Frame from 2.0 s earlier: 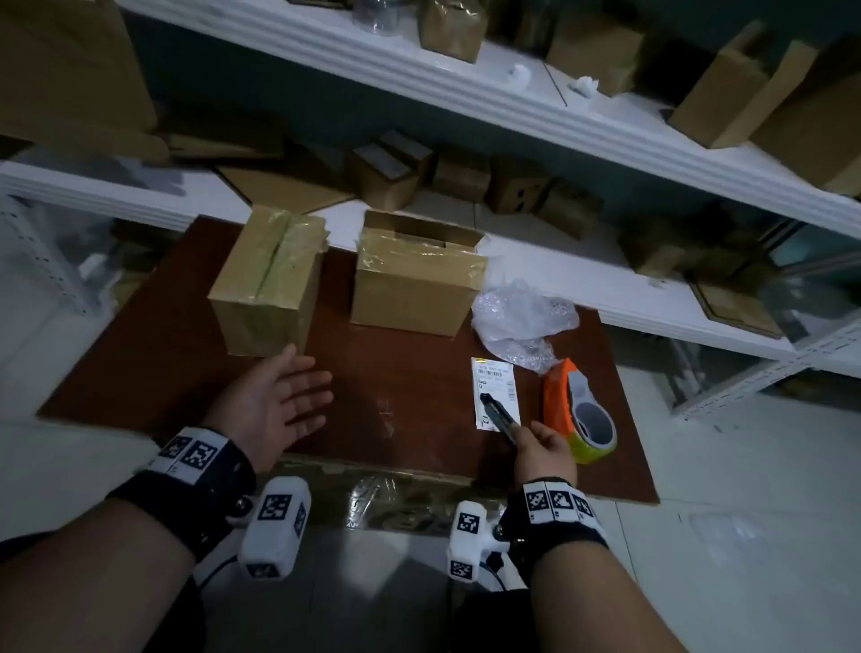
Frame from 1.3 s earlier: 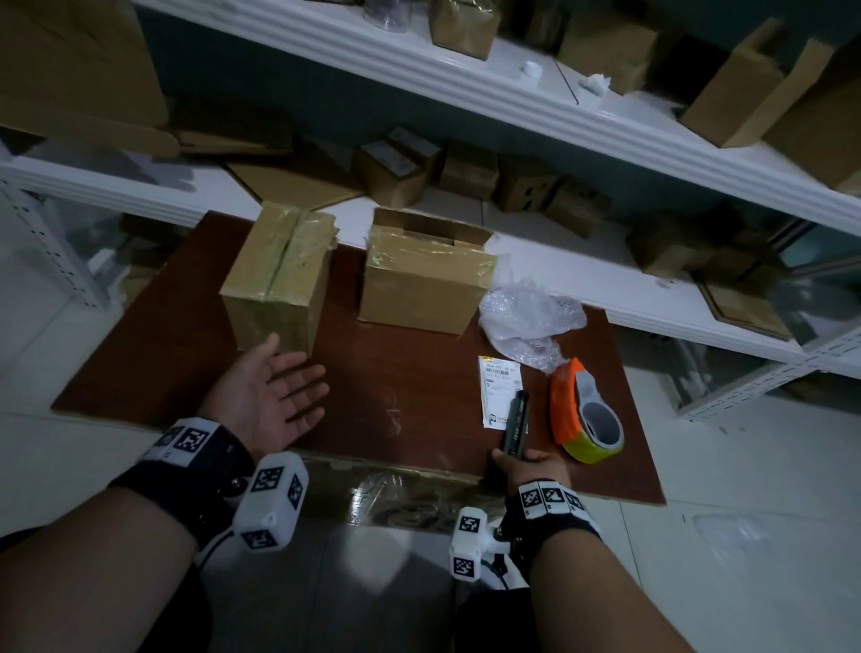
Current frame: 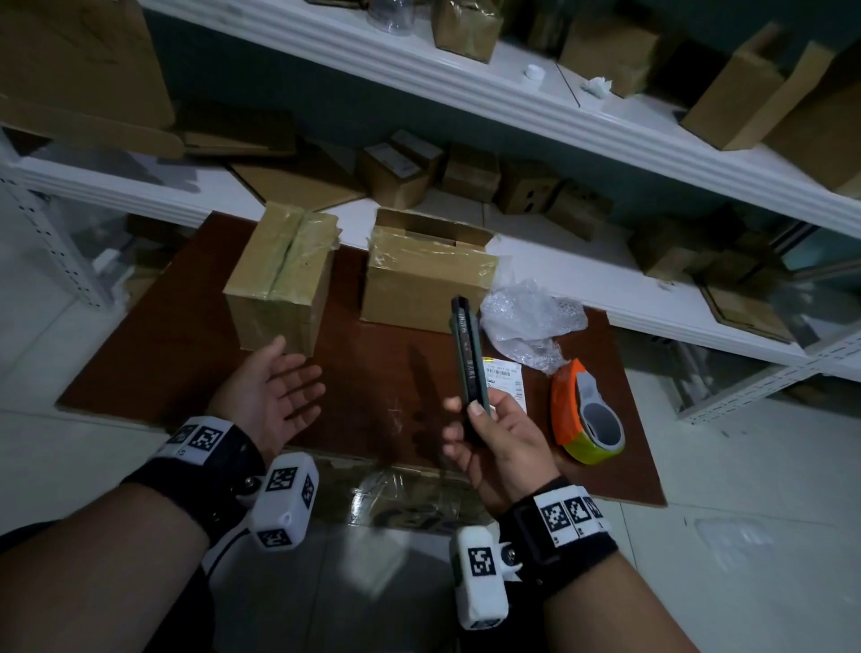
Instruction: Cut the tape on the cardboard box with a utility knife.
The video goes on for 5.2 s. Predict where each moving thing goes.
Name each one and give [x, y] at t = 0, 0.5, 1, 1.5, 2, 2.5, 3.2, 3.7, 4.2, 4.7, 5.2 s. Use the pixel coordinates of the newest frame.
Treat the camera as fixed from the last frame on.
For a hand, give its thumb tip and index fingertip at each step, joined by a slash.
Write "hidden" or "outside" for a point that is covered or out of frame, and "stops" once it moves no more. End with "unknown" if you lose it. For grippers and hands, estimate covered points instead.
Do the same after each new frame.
dark utility knife: [468, 361] [483, 382] [465, 386] [465, 383] [471, 383] [445, 368] [472, 384] [481, 401] [473, 403] [439, 413] [440, 416]
taped cardboard box with wrapped item inside: [284, 280] [284, 280] [284, 280] [284, 280] [284, 280] [299, 272] [312, 344] [342, 371] [341, 377] [341, 385] [339, 384]
left hand: [286, 338]/[311, 356] [285, 339]/[313, 357] [277, 333]/[311, 353] [267, 324]/[314, 353] [263, 325]/[299, 347] [320, 259]/[288, 240] [282, 373]/[310, 322] [333, 413]/[349, 331] [390, 424]/[373, 316] [378, 434]/[373, 331] [374, 431]/[371, 327]
right hand: [461, 405]/[468, 395] [461, 410]/[466, 400] [462, 406]/[452, 408] [470, 398]/[449, 407] [474, 390]/[449, 402] [434, 385]/[425, 391] [452, 401]/[442, 401] [483, 386]/[452, 400] [479, 397]/[452, 412] [443, 405]/[435, 444] [444, 411]/[441, 452]

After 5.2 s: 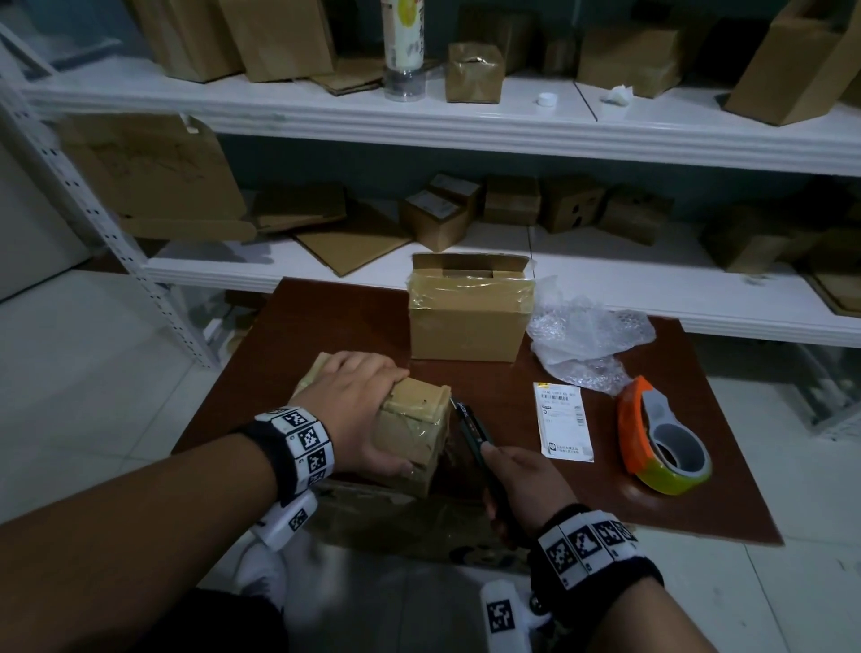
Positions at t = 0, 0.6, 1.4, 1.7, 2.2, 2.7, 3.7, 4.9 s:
dark utility knife: [479, 448] [477, 450] [473, 452] [477, 456] [473, 454] [475, 463] [480, 474] [475, 482]
right hand: [483, 443]/[483, 485] [481, 444]/[481, 484] [477, 443]/[477, 487] [482, 450]/[482, 493] [475, 449]/[480, 493] [483, 460]/[491, 503] [488, 471]/[495, 513] [483, 477]/[490, 527]

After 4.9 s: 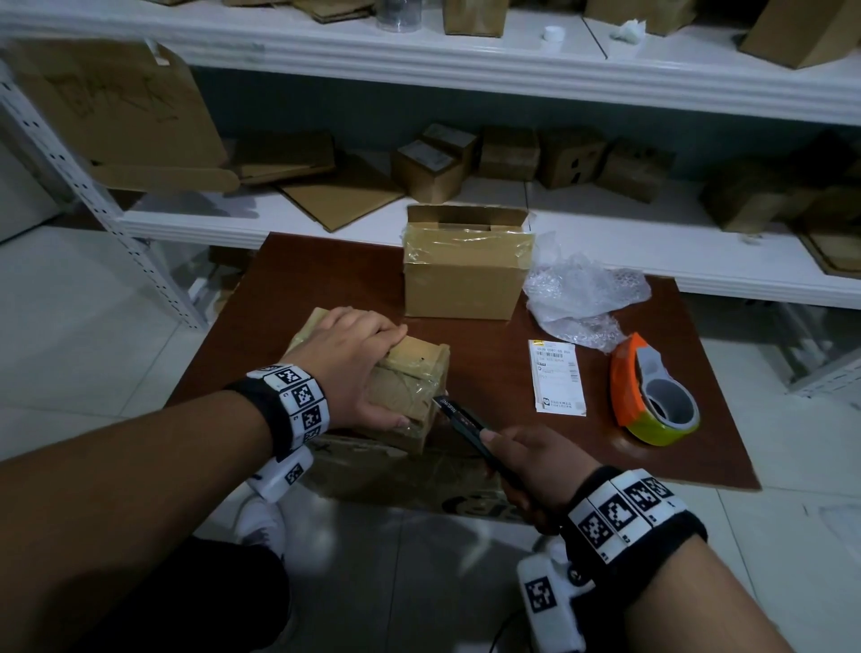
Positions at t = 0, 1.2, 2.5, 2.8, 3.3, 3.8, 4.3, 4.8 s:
dark utility knife: [472, 432] [473, 433] [376, 350] [342, 329] [338, 338] [334, 337] [361, 342] [409, 354]
taped cardboard box with wrapped item inside: [377, 378] [376, 378] [351, 383] [345, 384] [336, 379] [340, 378] [354, 376] [362, 374]
left hand: [409, 421]/[404, 324] [410, 422]/[404, 324] [303, 369]/[303, 331] [303, 360]/[310, 331] [300, 358]/[312, 335] [306, 359]/[321, 341] [317, 358]/[322, 346] [317, 356]/[318, 339]
right hand: [481, 428]/[487, 474] [480, 424]/[487, 470] [378, 369]/[386, 367] [335, 337]/[358, 339] [333, 345]/[357, 354] [329, 343]/[356, 352] [360, 347]/[386, 348] [405, 358]/[439, 358]

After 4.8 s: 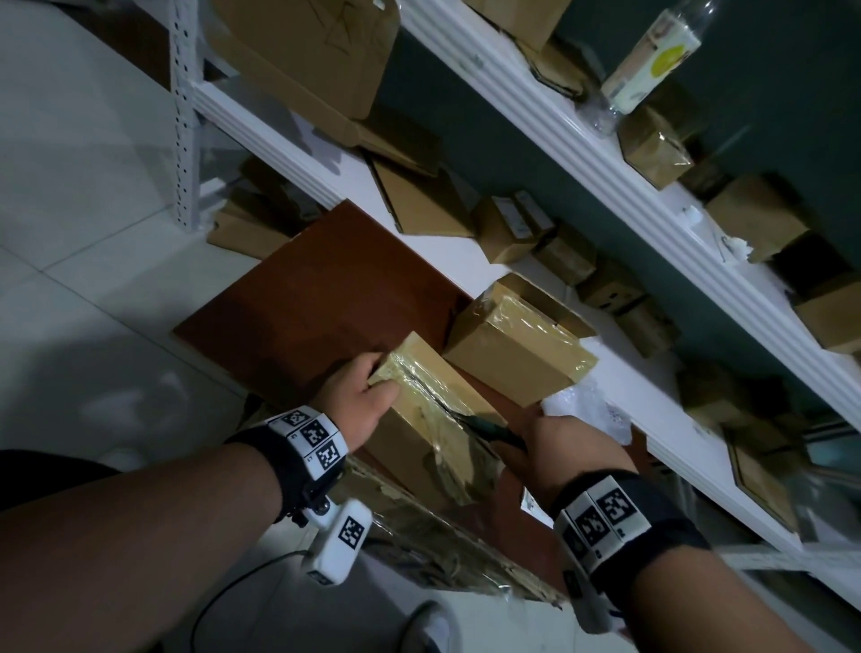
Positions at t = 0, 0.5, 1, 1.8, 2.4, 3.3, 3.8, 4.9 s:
dark utility knife: [491, 431] [509, 438] [549, 470] [619, 471] [543, 454] [522, 473] [465, 510] [466, 497]
taped cardboard box with wrapped item inside: [428, 420] [436, 420] [440, 424] [442, 417] [423, 408] [410, 407] stops
left hand: [397, 382]/[395, 360] [432, 404]/[430, 354] [432, 406]/[431, 358] [428, 406]/[425, 363] [427, 399]/[379, 358] [437, 414]/[415, 411] [442, 412]/[415, 413] [438, 398]/[417, 406]
right hand: [491, 436]/[515, 449] [511, 439]/[530, 444] [554, 471]/[568, 479] [612, 485]/[624, 520] [533, 462]/[522, 478] [510, 479]/[504, 511] [477, 511]/[462, 554] [468, 499]/[483, 549]

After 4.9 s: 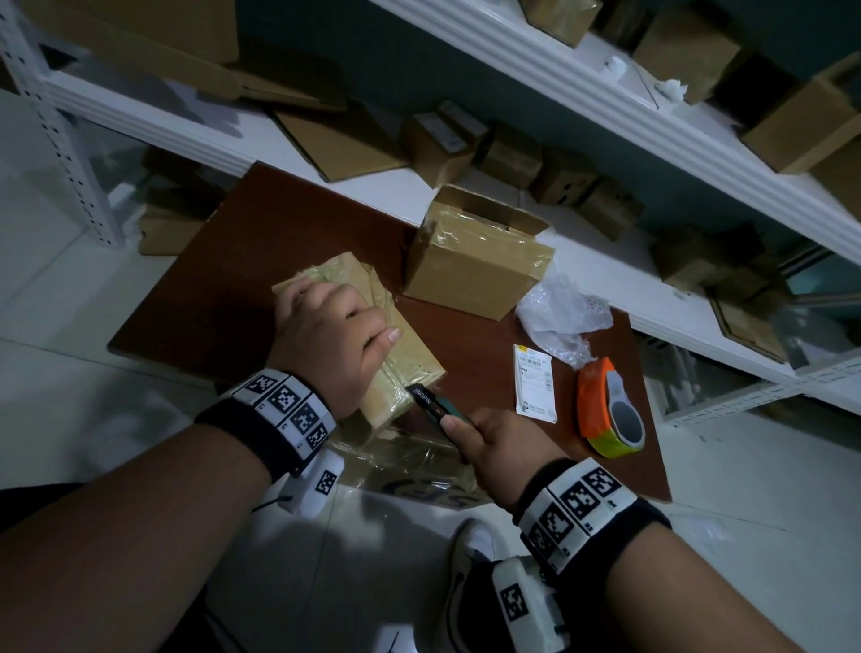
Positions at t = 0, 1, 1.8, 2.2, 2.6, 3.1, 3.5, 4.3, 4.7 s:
dark utility knife: [441, 412] [440, 419] [444, 418] [434, 436] [454, 425] [475, 362] [458, 352] [465, 339] [483, 359]
left hand: [389, 328]/[374, 343] [397, 327]/[376, 346] [405, 438]/[403, 358] [417, 418]/[401, 352] [417, 348]/[392, 351] [395, 351]/[374, 349] [386, 347]/[366, 344] [354, 353]/[369, 343] [390, 400]/[357, 380]
right hand: [443, 413]/[469, 453] [445, 419]/[457, 468] [449, 417]/[458, 465] [436, 421]/[443, 469] [463, 428]/[476, 474] [419, 389]/[461, 388] [400, 384]/[450, 381] [453, 360]/[475, 360] [472, 368]/[482, 383]

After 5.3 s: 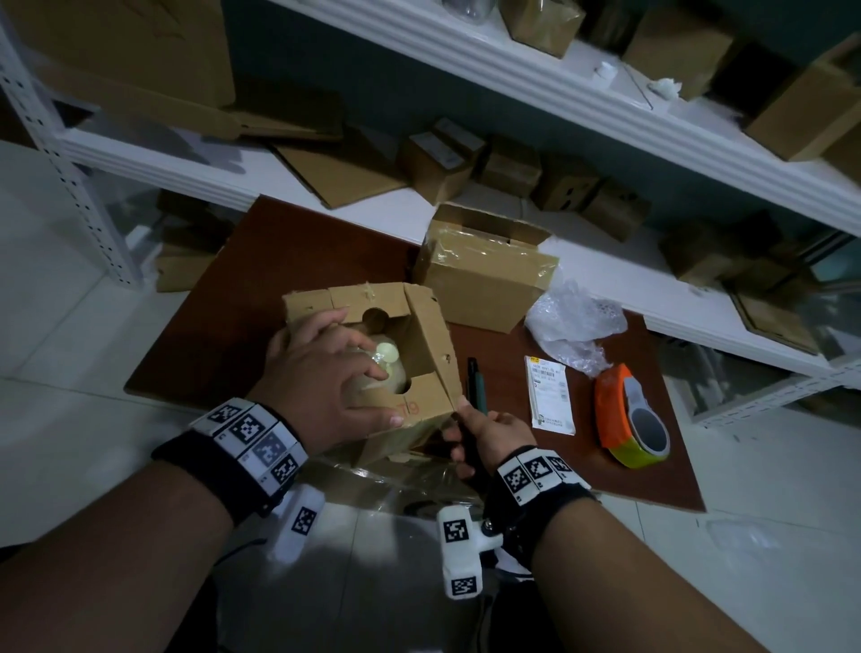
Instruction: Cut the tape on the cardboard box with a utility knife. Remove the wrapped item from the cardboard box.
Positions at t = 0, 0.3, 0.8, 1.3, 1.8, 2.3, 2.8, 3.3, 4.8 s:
dark utility knife: [476, 397] [526, 385] [554, 393] [593, 402] [624, 419] [607, 422] [529, 401] [524, 398] [555, 401]
taped cardboard box with wrapped item inside: [378, 369] [387, 353] [386, 333] [408, 332] stops
left hand: [400, 421]/[379, 387] [422, 401]/[380, 380] [420, 345]/[414, 336] [435, 368]/[457, 339] [569, 428]/[578, 426] [561, 442]/[562, 451] [512, 421]/[506, 424] [501, 428]/[504, 416] [429, 358]/[419, 321]
right hand: [456, 398]/[469, 418] [508, 386]/[515, 397] [550, 395]/[527, 420] [587, 404]/[569, 418] [615, 434]/[587, 446] [576, 425]/[569, 429] [620, 398]/[569, 408] [618, 396]/[569, 406] [456, 428]/[477, 371]

